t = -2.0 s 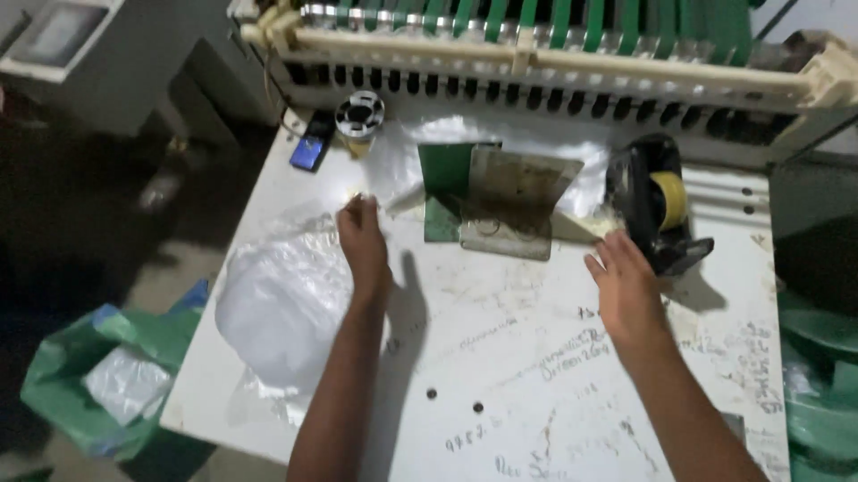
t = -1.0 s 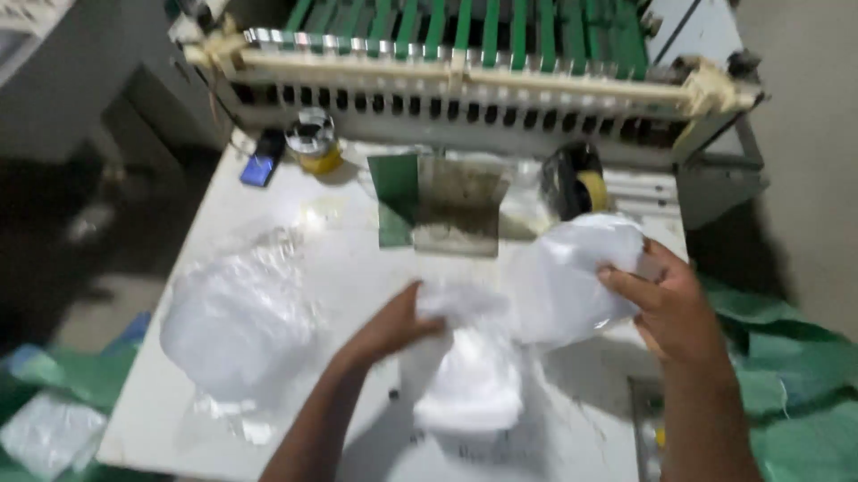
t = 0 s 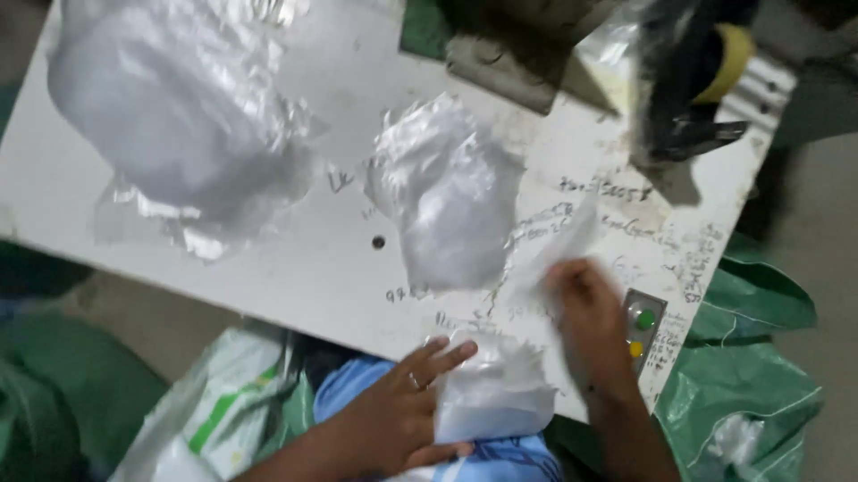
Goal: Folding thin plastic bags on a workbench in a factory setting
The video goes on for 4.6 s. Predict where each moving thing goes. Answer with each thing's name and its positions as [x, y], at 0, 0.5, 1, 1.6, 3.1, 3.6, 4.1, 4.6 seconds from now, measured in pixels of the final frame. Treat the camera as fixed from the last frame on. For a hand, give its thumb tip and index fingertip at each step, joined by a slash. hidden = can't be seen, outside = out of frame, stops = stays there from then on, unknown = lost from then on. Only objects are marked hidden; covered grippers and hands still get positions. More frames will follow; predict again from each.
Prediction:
stack of clear plastic bags: [492, 391] [451, 375] [520, 289] [546, 314] [547, 311] [567, 317] [514, 322] [492, 313]
single clear plastic bag: hidden hidden hidden [179, 185] [433, 286] [434, 267] [439, 306] [477, 308]
left hand: [471, 451]/[463, 405] [455, 412]/[432, 362] [473, 349]/[427, 279] [187, 162]/[174, 177] [430, 307]/[420, 308] [419, 288]/[418, 290] [404, 257]/[415, 279] [493, 286]/[476, 307]
right hand: [556, 279]/[550, 283] [485, 386]/[460, 377] [516, 323]/[541, 287] [502, 339]/[501, 316] [521, 313]/[508, 267] [537, 310]/[527, 268] [488, 313]/[494, 307] [484, 302]/[488, 264]

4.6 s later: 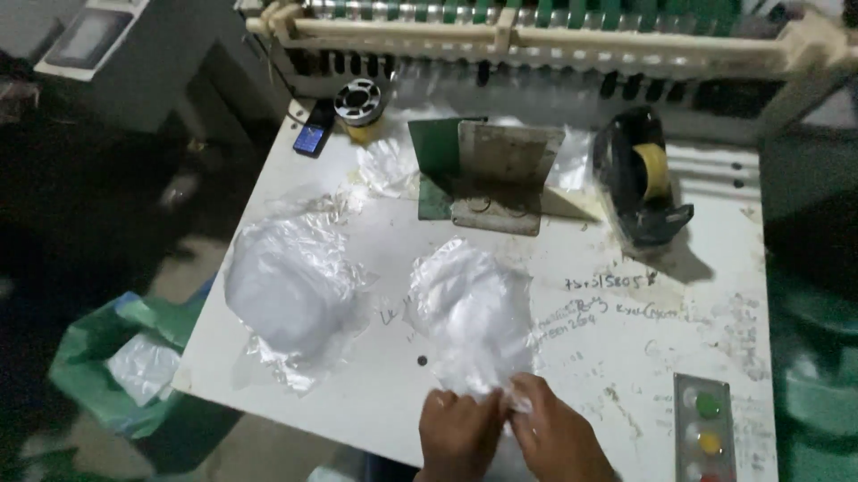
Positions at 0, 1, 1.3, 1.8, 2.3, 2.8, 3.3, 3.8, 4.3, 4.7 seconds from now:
stack of clear plastic bags: [509, 418] [573, 402] [564, 412] [559, 416] [560, 440] [556, 442] [570, 344] [563, 340] [593, 353] [653, 340]
single clear plastic bag: [503, 418] [574, 401] [565, 410] [559, 414] [560, 439] [557, 441] hidden hidden hidden hidden
left hand: [501, 390]/[492, 412] [563, 431]/[570, 393] [555, 399]/[557, 382] [543, 402]/[545, 387] [554, 415]/[548, 397] [543, 403]/[537, 401] [571, 375]/[573, 369] [581, 365]/[582, 361] [603, 382]/[604, 379] [484, 345]/[483, 345]
right hand: [515, 415]/[516, 379] [578, 421]/[585, 396] outside/[550, 437] [557, 469]/[581, 410] [573, 436]/[580, 425] [570, 431]/[575, 419] [682, 198]/[679, 218] [691, 247]/[700, 269] [623, 377]/[633, 405] [664, 354]/[664, 337]

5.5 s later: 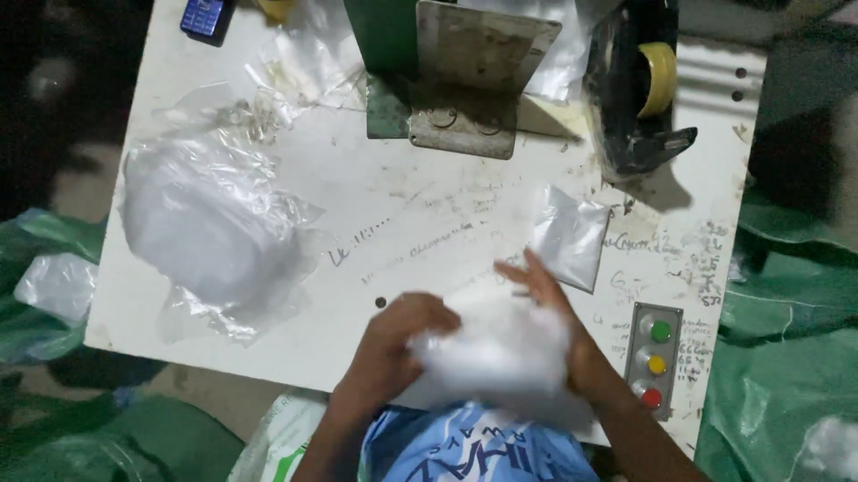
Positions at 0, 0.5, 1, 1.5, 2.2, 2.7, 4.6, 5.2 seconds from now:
stack of clear plastic bags: [489, 351] [478, 412] [501, 346] [529, 323] [513, 331] [452, 320] [432, 328] [484, 310]
single clear plastic bag: hidden hidden hidden [233, 257] [317, 283] [433, 346] [441, 329] [493, 312]
left hand: [431, 366]/[454, 331] [472, 388]/[426, 427] [453, 357]/[456, 339] [212, 270]/[236, 274] [314, 292]/[312, 299] [424, 321]/[436, 315] [493, 344]/[489, 337] [471, 333]/[465, 300]
right hand: [528, 288]/[524, 249] [482, 469]/[466, 402] [482, 363]/[479, 345] [507, 331]/[517, 301] [492, 331]/[514, 312] [460, 339]/[461, 325] [496, 370]/[484, 373] [517, 300]/[513, 286]

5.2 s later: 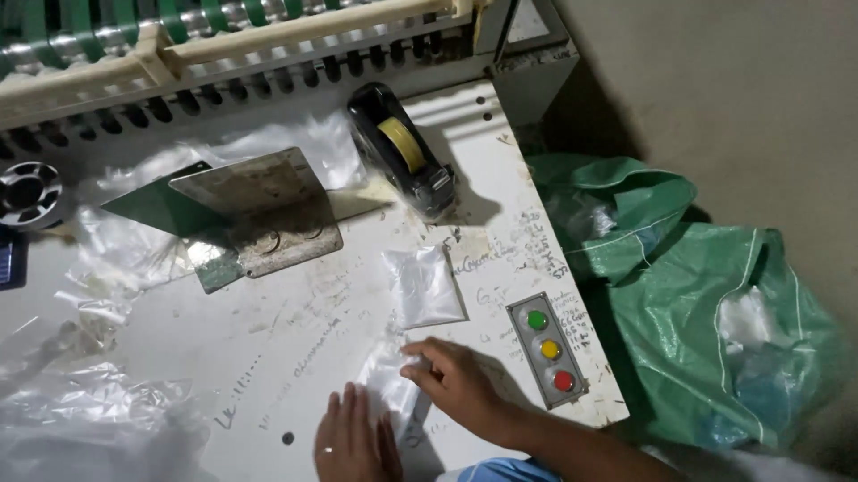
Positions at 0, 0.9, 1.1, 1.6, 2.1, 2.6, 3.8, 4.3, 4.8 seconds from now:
stack of clear plastic bags: [424, 287] [424, 287] [424, 287] [424, 287] [424, 287] [424, 287] [424, 287] [435, 302] hidden
stack of clear plastic bags: [393, 386] [401, 429] [390, 433] [386, 436] [390, 440] [298, 402] [421, 373] [428, 275] hidden
left hand: [384, 417]/[364, 389] [387, 420]/[377, 408] [369, 407]/[362, 400] [366, 420]/[360, 420] [359, 420]/[352, 416] [320, 436]/[305, 442] [381, 352]/[377, 353] [424, 296]/[392, 277] [207, 313]/[209, 304]
right hand: [404, 365]/[401, 352] [413, 434]/[398, 364] [411, 424]/[391, 378] [395, 413]/[392, 402] [388, 411]/[391, 396] [436, 161]/[443, 173] [413, 370]/[420, 353] [425, 289]/[455, 263] [564, 227]/[572, 217]

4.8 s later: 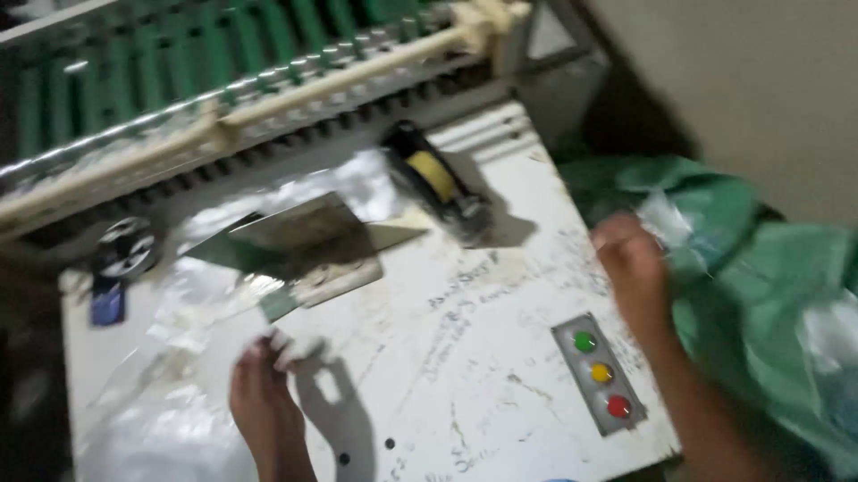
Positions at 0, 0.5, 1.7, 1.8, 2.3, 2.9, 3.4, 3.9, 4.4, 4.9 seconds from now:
stack of clear plastic bags: [362, 185] [352, 176] outside outside outside [444, 479] outside outside outside [479, 406]
stack of clear plastic bags: [194, 274] [196, 256] [337, 384] stops
single clear plastic bag: hidden hidden hidden hidden hidden outside outside outside [417, 477] [485, 402]
left hand: [263, 344]/[265, 336] [218, 247]/[188, 263] outside outside outside outside outside outside outside [491, 448]/[487, 417]
right hand: [596, 244]/[605, 232] [344, 182]/[356, 186] outside outside/[488, 449] outside/[444, 456] [448, 466]/[447, 422] outside/[404, 477] outside outside [526, 404]/[521, 392]

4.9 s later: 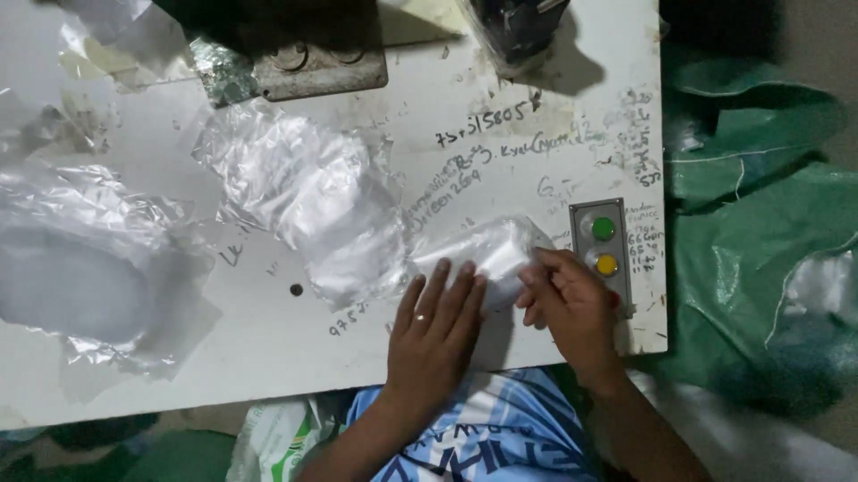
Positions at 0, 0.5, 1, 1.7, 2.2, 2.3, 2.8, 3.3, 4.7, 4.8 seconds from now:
stack of clear plastic bags: [480, 265] [479, 245] [478, 271] [484, 276] [483, 305] [482, 315] [476, 318] [446, 248] [489, 293] [512, 241]
single clear plastic bag: [480, 265] [479, 245] [478, 271] [484, 276] hidden hidden hidden hidden hidden hidden
left hand: [475, 312]/[481, 280] [493, 308]/[481, 245] [471, 248]/[468, 223] [477, 263]/[468, 252] [474, 306]/[468, 275] [473, 308]/[466, 277] [455, 286]/[449, 283] [450, 290]/[441, 295] [451, 264]/[447, 264] [414, 260]/[421, 252]
right hand: [526, 277]/[522, 264] [468, 290]/[456, 249] [486, 336]/[491, 299] [493, 336]/[503, 282] [495, 331]/[518, 263] [494, 320]/[502, 276] [489, 299]/[493, 286] [553, 110]/[563, 96] [503, 273]/[505, 258] [528, 249]/[541, 233]

